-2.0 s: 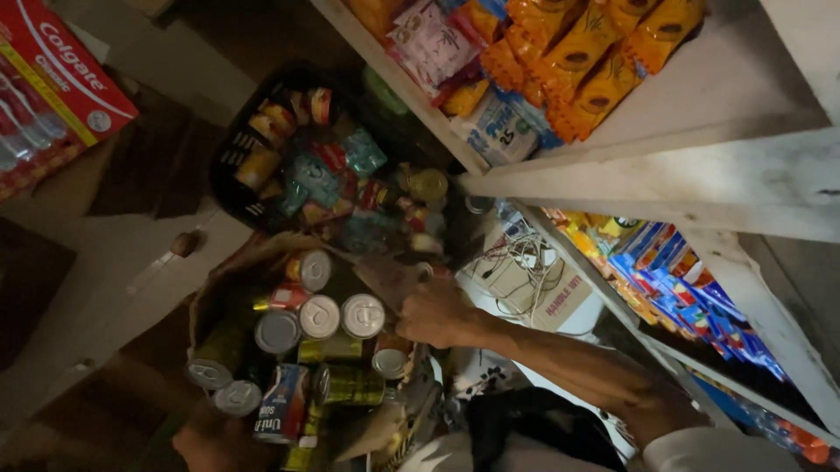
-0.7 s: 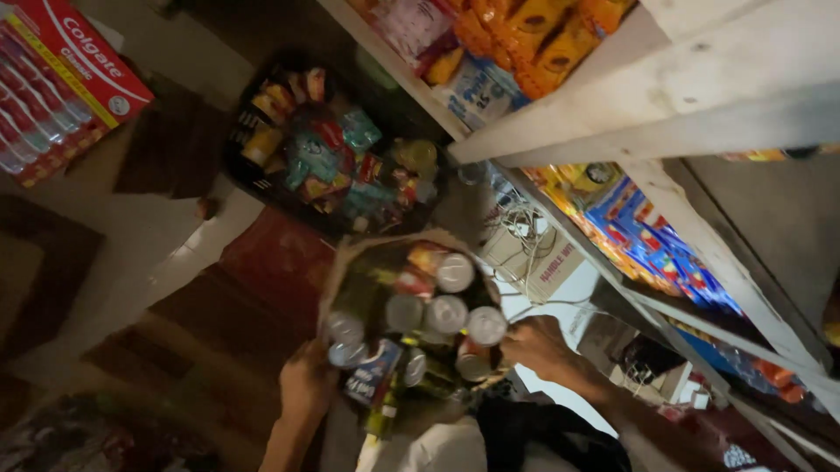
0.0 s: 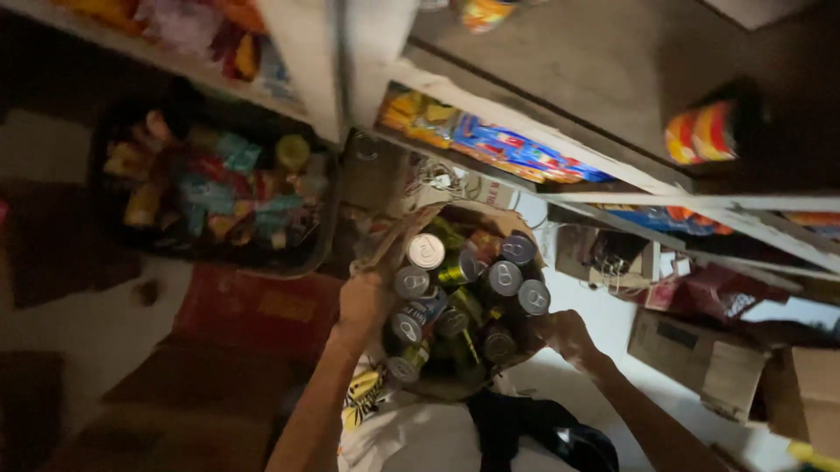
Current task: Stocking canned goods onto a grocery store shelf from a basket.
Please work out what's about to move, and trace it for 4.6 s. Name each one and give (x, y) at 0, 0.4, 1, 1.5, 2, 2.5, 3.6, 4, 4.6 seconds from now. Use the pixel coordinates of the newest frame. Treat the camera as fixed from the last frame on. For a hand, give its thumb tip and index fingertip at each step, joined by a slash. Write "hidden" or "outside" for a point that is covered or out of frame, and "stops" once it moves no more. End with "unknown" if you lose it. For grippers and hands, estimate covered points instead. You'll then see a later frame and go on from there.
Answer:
cardboard box of canned goods: (457, 302) (538, 332) (590, 365) (594, 398) (585, 400) (573, 381) (584, 387) stops
left hand: (386, 288)/(385, 276) (464, 318)/(459, 309) (517, 318)/(514, 311) (517, 335)/(516, 328) (503, 337)/(503, 331) (489, 321)/(490, 316) (493, 323)/(491, 318) (498, 329)/(498, 323) (464, 320)/(468, 315)
right hand: (534, 331)/(534, 335) (610, 375)/(604, 371) (595, 428)/(592, 426) (553, 451)/(552, 451) (539, 448)/(535, 454) (544, 420)/(539, 423) (540, 409)/(539, 406) (520, 396)/(520, 392) (528, 386)/(529, 382)

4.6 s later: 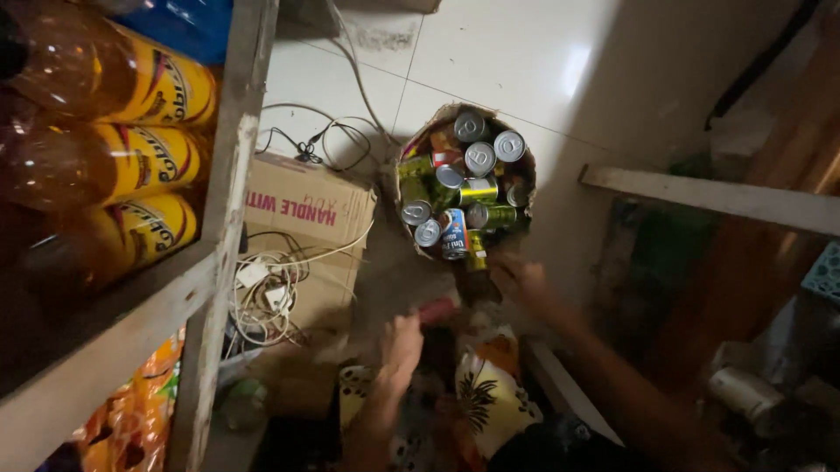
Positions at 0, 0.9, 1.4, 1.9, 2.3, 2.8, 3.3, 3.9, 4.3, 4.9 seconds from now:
toothbrush multipack with white printed back: (433, 312) (391, 371) (335, 413) outside outside outside (370, 357) (348, 323) (341, 333) (339, 433)
right hand: (491, 270)/(489, 260) (439, 297)/(393, 270) (412, 330)/(380, 323) (392, 394)/(374, 391) (415, 387)/(379, 351) (362, 406)/(317, 401) (385, 297)/(376, 271) (306, 256)/(298, 229) (330, 291)/(301, 255) (318, 394)/(276, 361)

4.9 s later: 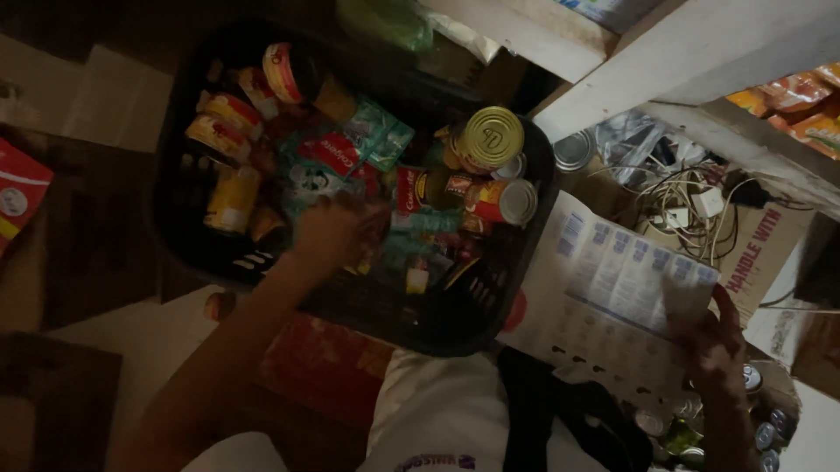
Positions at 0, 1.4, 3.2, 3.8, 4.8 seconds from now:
toothbrush multipack with white printed back: (606, 299) (580, 311) (584, 328) stops
pink Palmolive sachet strip: (361, 233) (345, 205) (578, 468) (333, 226) (357, 239)
left hand: (367, 233)/(382, 198) (318, 214)/(307, 186) outside/(267, 457) (279, 244)/(264, 228) (472, 240)/(482, 205)
right hand: (693, 319)/(711, 284) (656, 314)/(692, 280) (515, 169)/(517, 170) (489, 220)/(497, 165) (491, 231)/(496, 175)

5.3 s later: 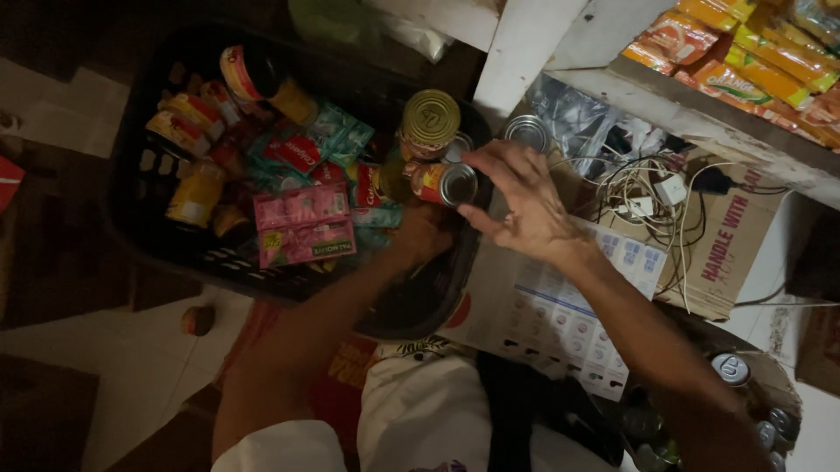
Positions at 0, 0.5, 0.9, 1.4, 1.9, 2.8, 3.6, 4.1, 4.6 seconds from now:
orange Lucky 7 can: hidden (415, 228) (421, 209) (529, 190) (719, 127) hidden hidden hidden hidden
left hand: (456, 224)/(461, 195) (428, 232)/(424, 218) (401, 192)/(409, 176) (497, 145)/(513, 149) (617, 146)/(636, 77) unknown
right hand: (465, 210)/(467, 157) (502, 200)/(510, 151) (514, 212)/(526, 159) (540, 232)/(561, 153) (698, 184)/(749, 81) unknown

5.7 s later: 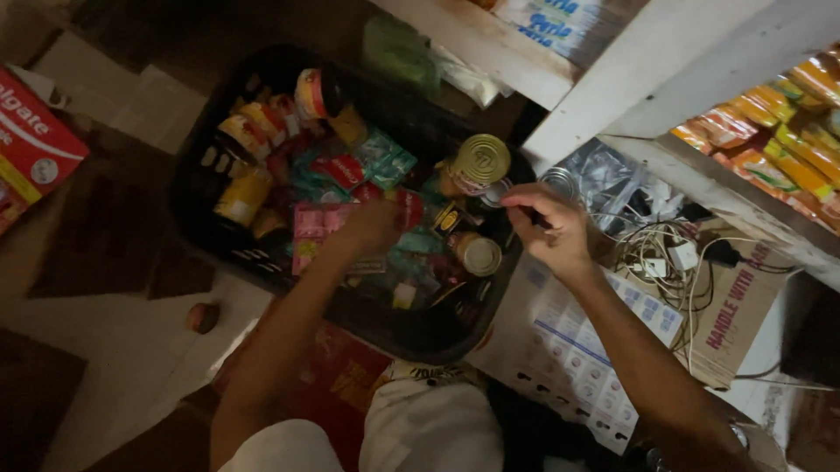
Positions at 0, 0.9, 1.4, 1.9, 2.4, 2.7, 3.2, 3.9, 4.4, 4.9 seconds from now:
yellow can: (244, 194) (239, 191) (294, 224) (301, 248) stops
short red and yellow can: (245, 136) (245, 136) (245, 136) (233, 135) (343, 221) (385, 241) (422, 253) (443, 273) (419, 273) (416, 272)
short red and yellow can: (265, 123) (265, 123) (265, 123) (255, 121) (359, 213) hidden hidden hidden hidden hidden
small red can with silver lid: hidden hidden hidden hidden (260, 156) (260, 156) (260, 156) (260, 156) (259, 165) (257, 182)
left hand: (394, 230)/(388, 224) (254, 175)/(226, 166) (314, 231)/(295, 208) (289, 138)/(257, 95) (377, 229)/(360, 189) (409, 248)/(405, 216) (425, 253)/(412, 213) (427, 283)/(423, 239) (268, 173)/(250, 157) (282, 175)/(248, 165)
right hand: (512, 209)/(506, 200) (503, 212)/(503, 199) (501, 212)/(502, 202) (502, 212)/(501, 201) (501, 211)/(502, 203) (500, 215)/(501, 205) (486, 229)/(488, 203) (445, 308)/(425, 250) (434, 295)/(399, 269) (426, 296)/(402, 266)

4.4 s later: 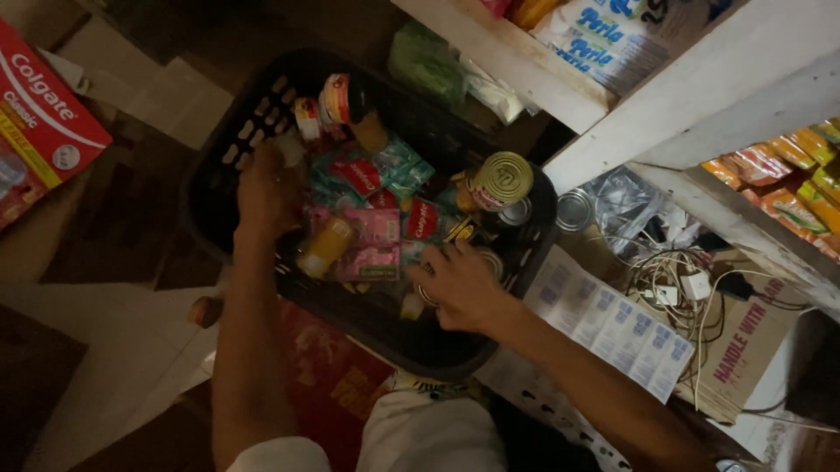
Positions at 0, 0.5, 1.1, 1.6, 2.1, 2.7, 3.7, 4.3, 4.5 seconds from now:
short red and yellow can: (430, 278) (427, 278) hidden hidden hidden hidden (470, 237) (474, 232) (480, 242)
small red can with silver lid: (285, 160) (284, 174) (409, 270) (422, 262) (421, 263) (421, 265) (428, 261) hidden hidden
teal Colgate sachet strip: (341, 184) (341, 184) (341, 184) (358, 171) (396, 164) (399, 214) (419, 211) stops
left hand: (293, 169)/(276, 152) (308, 170)/(276, 158) (396, 221)/(392, 213) (360, 191)/(357, 187) (359, 169)/(358, 160) (361, 209)/(360, 200) (399, 176)/(396, 162) (484, 256)/(479, 210) (480, 256)/(484, 214)
right hand: (444, 301)/(413, 272) (436, 301)/(416, 269) (444, 309)/(416, 272) (440, 312)/(410, 283) (446, 315)/(414, 287) (437, 310)/(412, 282) (470, 268)/(503, 228) (515, 221)/(501, 215) (507, 228)/(497, 210)

